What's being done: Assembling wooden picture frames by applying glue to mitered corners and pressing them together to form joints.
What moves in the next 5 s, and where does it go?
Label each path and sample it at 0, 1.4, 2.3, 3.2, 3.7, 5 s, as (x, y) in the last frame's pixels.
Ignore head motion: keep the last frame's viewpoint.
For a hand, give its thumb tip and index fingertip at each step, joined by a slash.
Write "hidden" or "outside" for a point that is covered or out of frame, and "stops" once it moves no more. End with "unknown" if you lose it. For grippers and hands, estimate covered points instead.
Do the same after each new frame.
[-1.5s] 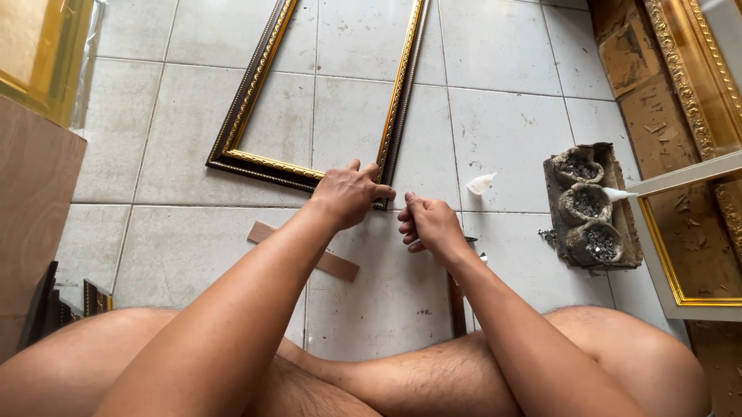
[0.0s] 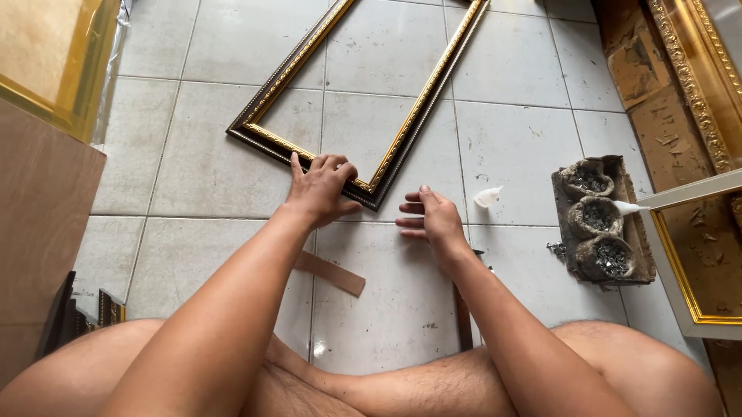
black and gold picture frame: (365, 87) (361, 76) (463, 91) (427, 184) (431, 188) (425, 182)
small white glue bottle: (487, 198) (487, 198) (487, 198) (489, 200) (490, 201) (434, 184)
left hand: (359, 207)/(355, 178) (351, 157)/(327, 152) (383, 174)/(322, 34) (378, 177)/(382, 147) (372, 191)/(380, 155) (388, 193)/(397, 171)
right hand: (425, 187)/(406, 199) (428, 155)/(424, 155) (412, 161)/(433, 142) (411, 209)/(407, 153) (473, 213)/(492, 186) (419, 201)/(415, 184)

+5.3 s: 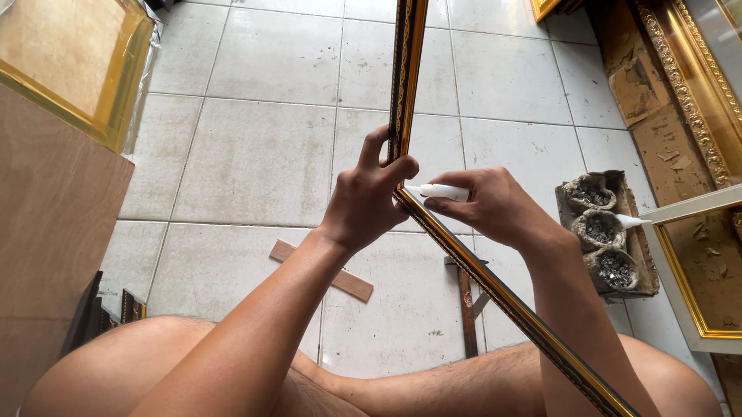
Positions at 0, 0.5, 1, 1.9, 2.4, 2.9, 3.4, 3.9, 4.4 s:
black and gold picture frame: (435, 191) (434, 192) (433, 191) (430, 189) (431, 191) (453, 130) (460, 84) (464, 73) (459, 68)
small white glue bottle: (443, 192) (442, 192) (442, 191) (461, 169) (461, 203) (461, 203) (461, 203) (461, 203) hidden
left hand: (401, 198)/(409, 179) (402, 197)/(408, 178) (403, 196)/(409, 178) (395, 197)/(403, 176) (388, 195)/(394, 165) (413, 199)/(393, 115) (399, 145)/(387, 141) (400, 149)/(386, 150) (399, 151)/(383, 154)
right hand: (427, 208)/(425, 193) (427, 207)/(423, 192) (425, 205)/(425, 192) (449, 171)/(450, 160) (486, 201)/(494, 165) (426, 178)/(423, 163) (462, 159)/(449, 155) (459, 157)/(446, 154) (453, 158)/(442, 155)

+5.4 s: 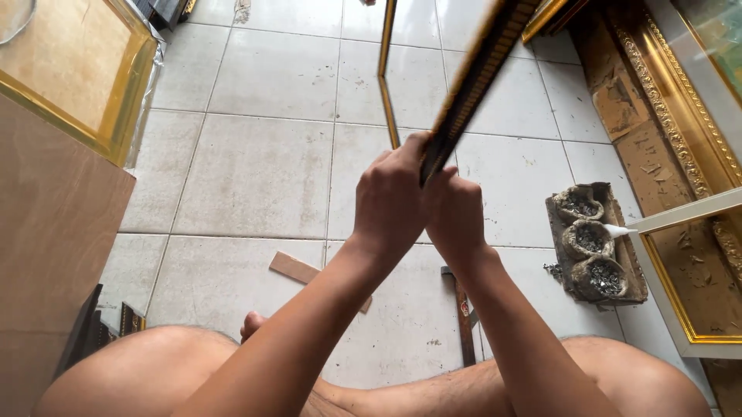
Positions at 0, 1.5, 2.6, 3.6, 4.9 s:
black and gold picture frame: (441, 87) (287, 89) (290, 108) (289, 108) (296, 115)
small white glue bottle: hidden (464, 213) (418, 219) (446, 192) (483, 210)
left hand: (450, 175)/(434, 138) (327, 151)/(327, 146) (327, 162)/(326, 160) (326, 162)/(325, 159) (333, 170)/(330, 173)
right hand: (423, 177)/(435, 183) (455, 231)/(475, 198) (407, 234)/(410, 225) (429, 195)/(436, 193) (392, 197)/(430, 196)

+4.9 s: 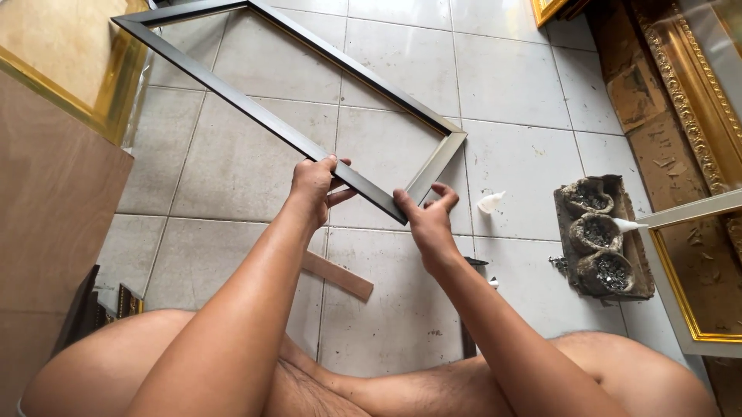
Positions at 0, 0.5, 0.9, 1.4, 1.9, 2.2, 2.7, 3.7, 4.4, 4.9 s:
black and gold picture frame: (299, 98) (300, 94) (314, 97) (379, 115) (297, 136) (334, 117) (407, 149) (309, 87) stops
small white glue bottle: (489, 203) (489, 203) (489, 203) (489, 203) (489, 203) (489, 203) (489, 203) (489, 203) (489, 191) (400, 207)
left hand: (336, 157)/(334, 160) (331, 155)/(330, 157) (327, 157)/(335, 163) (328, 145)/(307, 158) (415, 190)/(376, 178) (405, 186)/(385, 162) (285, 211)/(321, 185) (335, 145)/(320, 156) (349, 168)/(334, 165) (344, 168)/(328, 164)
right hand: (397, 187)/(436, 187) (469, 175)/(447, 211) (448, 188)/(423, 208) (492, 170)/(463, 178) (328, 281)/(333, 278) (431, 186)/(400, 183) (578, 151)/(541, 155) (408, 192)/(384, 202) (483, 193)/(488, 186) (388, 218)/(393, 213)

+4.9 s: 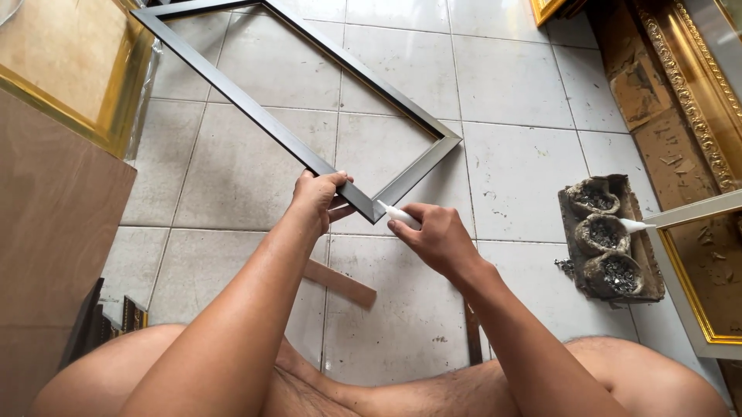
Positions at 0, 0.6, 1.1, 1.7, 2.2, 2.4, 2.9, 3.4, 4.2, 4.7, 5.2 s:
black and gold picture frame: (304, 95) (303, 96) (303, 96) (303, 96) (303, 95) (303, 96) (305, 96) (305, 96) (310, 94) (308, 89) (365, 41)
small white glue bottle: (400, 215) (397, 215) (395, 220) (396, 214) (393, 220) (393, 225) (421, 199) (495, 201) stops
left hand: (345, 175)/(329, 171) (347, 175)/(330, 171) (346, 175)/(330, 171) (349, 173)/(335, 171) (345, 172)/(332, 171) (345, 172)/(332, 172) (345, 171)/(332, 168) (354, 175)/(338, 169) (355, 179)/(334, 175) (354, 161)/(335, 158) (450, 143)/(441, 114)
right hand: (390, 225)/(395, 219) (384, 221)/(388, 215) (384, 225)/(388, 220) (385, 216)/(393, 213) (382, 224)/(389, 222) (383, 227)/(389, 224) (408, 202)/(415, 199) (490, 213)/(508, 188) (404, 246)/(381, 213) (418, 197)/(423, 161) (415, 156)/(409, 154)

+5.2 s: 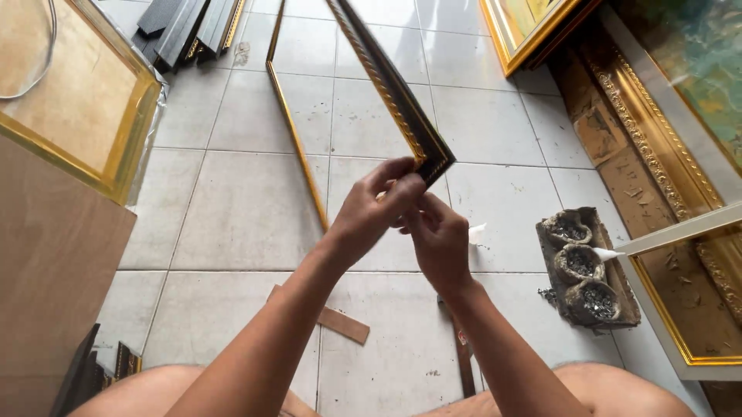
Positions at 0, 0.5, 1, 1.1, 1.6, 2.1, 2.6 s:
black and gold picture frame: (354, 104) (325, 156) (322, 159) (323, 158) (335, 146) (355, 114) (319, 137)
left hand: (430, 189)/(422, 162) (402, 266)/(393, 231) (391, 274)/(382, 241) (391, 273)/(381, 241) (404, 231)/(399, 203) (357, 124)/(356, 122) (342, 200)/(322, 181)
right hand: (400, 199)/(395, 196) (431, 206)/(411, 216) (412, 218)/(399, 232) (414, 219)/(402, 235) (404, 218)/(396, 217) (419, 193)/(418, 185) (397, 225)/(396, 213)

